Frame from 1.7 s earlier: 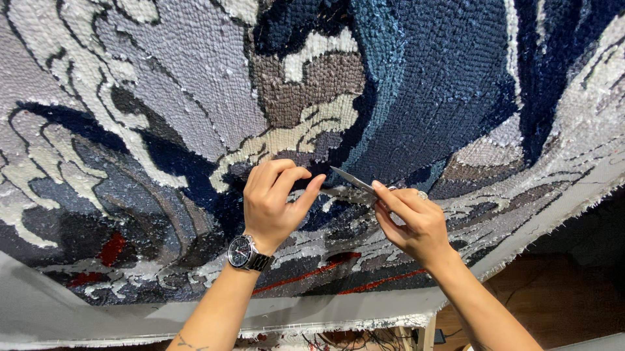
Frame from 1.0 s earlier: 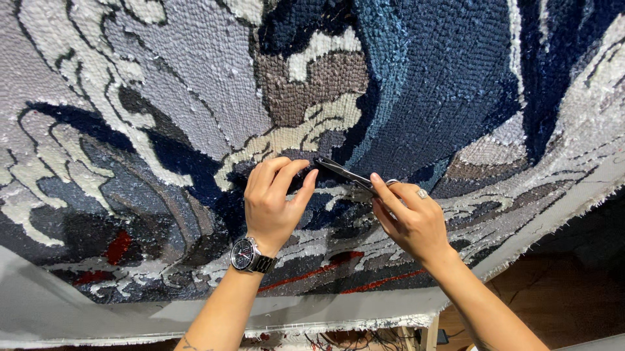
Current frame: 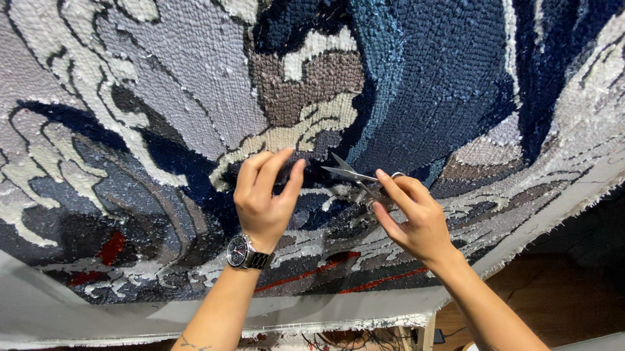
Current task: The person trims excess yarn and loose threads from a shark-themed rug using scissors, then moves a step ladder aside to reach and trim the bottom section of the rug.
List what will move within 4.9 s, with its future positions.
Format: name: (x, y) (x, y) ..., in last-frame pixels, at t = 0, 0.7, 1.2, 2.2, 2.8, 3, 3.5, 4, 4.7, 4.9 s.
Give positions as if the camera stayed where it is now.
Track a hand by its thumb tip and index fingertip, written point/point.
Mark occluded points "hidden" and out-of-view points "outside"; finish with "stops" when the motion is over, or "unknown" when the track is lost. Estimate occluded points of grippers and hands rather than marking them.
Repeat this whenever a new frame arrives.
small silver scissors: (359, 178) (344, 167) (336, 161) (332, 160) (333, 159) (333, 158) (342, 163) (398, 166) (339, 209) (338, 214)
left hand: (298, 162)/(291, 151) (286, 148)/(283, 144) (283, 150)/(282, 144) (283, 150)/(281, 142) (283, 151)/(281, 142) (283, 151)/(281, 142) (286, 152)/(286, 145) (275, 201)/(268, 193) (308, 249)/(293, 238) (303, 231)/(292, 226)
right hand: (376, 200)/(375, 176) (368, 185)/(365, 172) (369, 178)/(358, 168) (366, 177)/(358, 158) (367, 173)/(355, 156) (368, 172)/(353, 157) (369, 185)/(362, 163) (387, 209)/(384, 181) (368, 231)/(359, 212) (368, 236)/(359, 219)

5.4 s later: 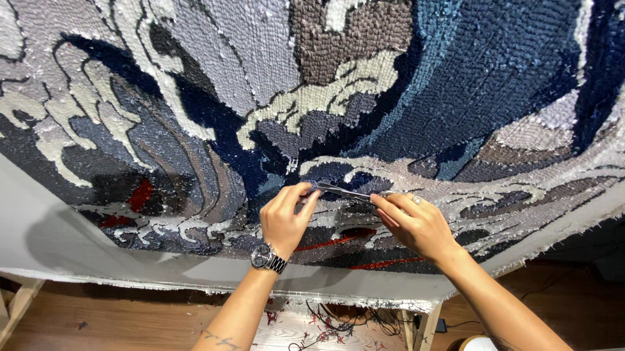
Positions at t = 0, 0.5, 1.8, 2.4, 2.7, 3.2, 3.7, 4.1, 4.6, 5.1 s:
small silver scissors: (352, 194) (359, 191) (355, 196) (355, 192) (352, 191) (370, 198) (393, 202) (404, 198) (402, 199) (410, 206)
left hand: (316, 194)/(310, 187) (310, 187)/(307, 181) (312, 188)/(311, 183) (314, 188)/(312, 183) (315, 188)/(312, 182) (309, 182)/(295, 168) (320, 195)/(319, 193) (341, 204)/(337, 201) (337, 208)/(334, 205) (391, 216)/(386, 206)
right hand: (384, 211)/(374, 201) (387, 210)/(379, 200) (388, 212)/(380, 202) (384, 208)/(373, 195) (387, 210)/(371, 197) (393, 223)/(391, 204) (409, 224)/(409, 209) (425, 221)/(423, 209) (429, 221)/(417, 211) (420, 228)/(423, 213)

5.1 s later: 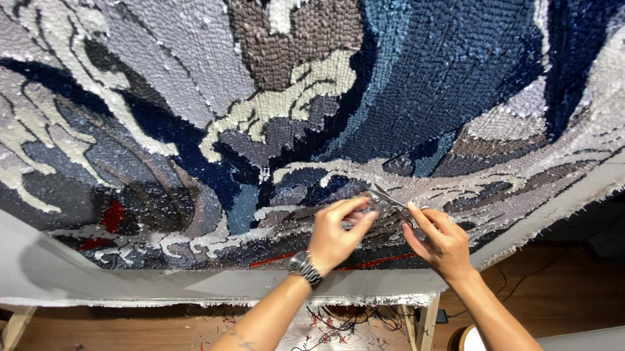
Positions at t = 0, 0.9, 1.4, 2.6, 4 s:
small silver scissors: (394, 202) (409, 189) (407, 184) (408, 194) (448, 190)
left hand: (374, 215)/(369, 205) (405, 182)/(410, 183) (400, 177)/(403, 176) (403, 187)/(401, 179) (393, 172)/(400, 176)
right hand: (407, 224)/(408, 209) (412, 207)/(421, 194) (414, 204)/(418, 192) (412, 207)/(415, 200) (444, 204)/(450, 199)

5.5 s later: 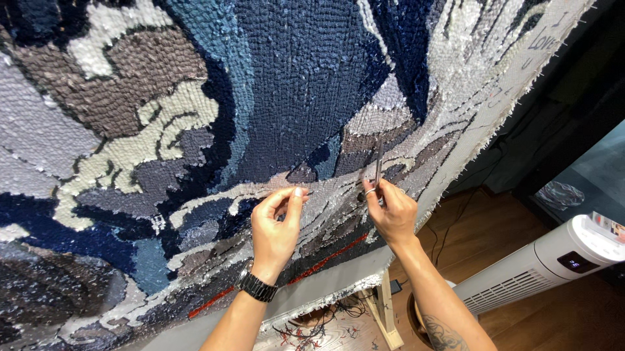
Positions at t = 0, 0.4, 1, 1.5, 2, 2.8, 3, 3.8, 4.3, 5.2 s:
small silver scissors: (378, 170) (377, 167) (384, 181) (386, 187) (326, 197) (239, 224) (214, 225) (85, 267) (70, 269) (71, 270)
left hand: (300, 192)/(308, 191) (300, 192)/(308, 192) (299, 192)/(307, 192) (295, 217)/(301, 216) (230, 260)/(233, 259) (158, 258)/(165, 257) (124, 276)/(132, 274) (23, 284)/(6, 283) (11, 281)/(8, 276) outside/(19, 295)
right hand: (366, 186)/(372, 187) (363, 185)/(371, 185) (368, 194)/(379, 194) (369, 200)/(378, 196) (313, 214)/(312, 200) (248, 245)/(240, 227) (225, 251)/(217, 229) (135, 274)/(113, 271) (125, 275)/(103, 271) (128, 276)/(103, 271)

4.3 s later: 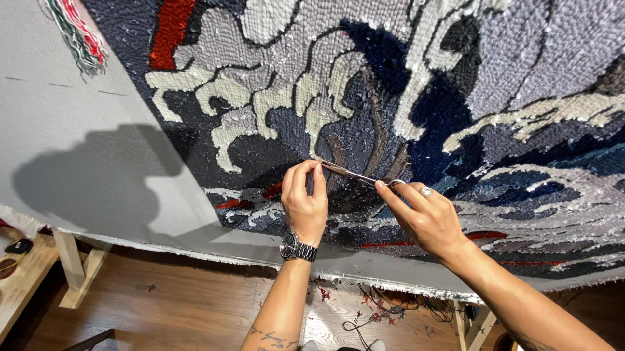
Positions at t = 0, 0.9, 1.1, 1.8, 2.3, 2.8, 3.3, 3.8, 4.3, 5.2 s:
small silver scissors: (355, 175) (353, 177) (356, 186) (319, 188) (326, 192) (316, 198) (316, 203) (324, 219) (325, 238) (269, 162)
left hand: (318, 167)/(317, 162) (303, 178)/(310, 178) (318, 185)/(321, 181) (313, 178)/(313, 182) (326, 190)/(326, 186) (309, 189)/(313, 186) (303, 194)/(307, 191) (310, 210)/(313, 207) (324, 233)/(326, 233) (228, 155)/(219, 150)
right hand: (393, 199)/(380, 188) (391, 200)/(378, 188) (389, 207)/(377, 191) (362, 207)/(354, 188) (352, 213)/(347, 202) (360, 214)/(349, 187) (407, 179)/(398, 174) (398, 199)/(386, 196) (353, 271)/(348, 236) (299, 186)/(287, 168)

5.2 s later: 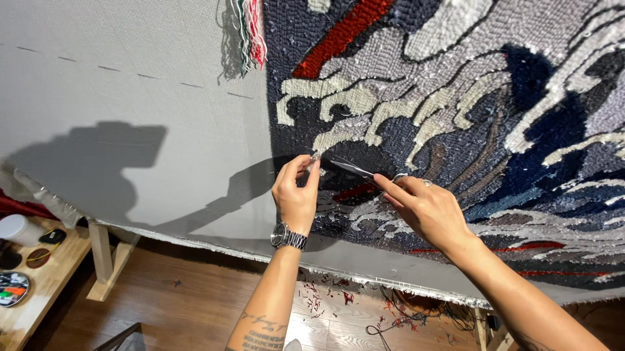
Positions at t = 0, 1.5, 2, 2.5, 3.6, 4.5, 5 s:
small silver scissors: (359, 172) (375, 159) (373, 155) (381, 163) (391, 129) (416, 101) (408, 87)
left hand: (317, 163)/(308, 158) (337, 147)/(336, 145) (339, 146)/(334, 139) (342, 145)/(338, 138) (393, 134)/(390, 127) (412, 99)/(409, 93) (405, 85)/(400, 80)
right hand: (389, 196)/(378, 178) (407, 186)/(391, 171) (404, 182)/(387, 166) (402, 191)/(393, 170) (406, 163)/(414, 144) (425, 136)/(435, 118) (421, 122)/(431, 106)

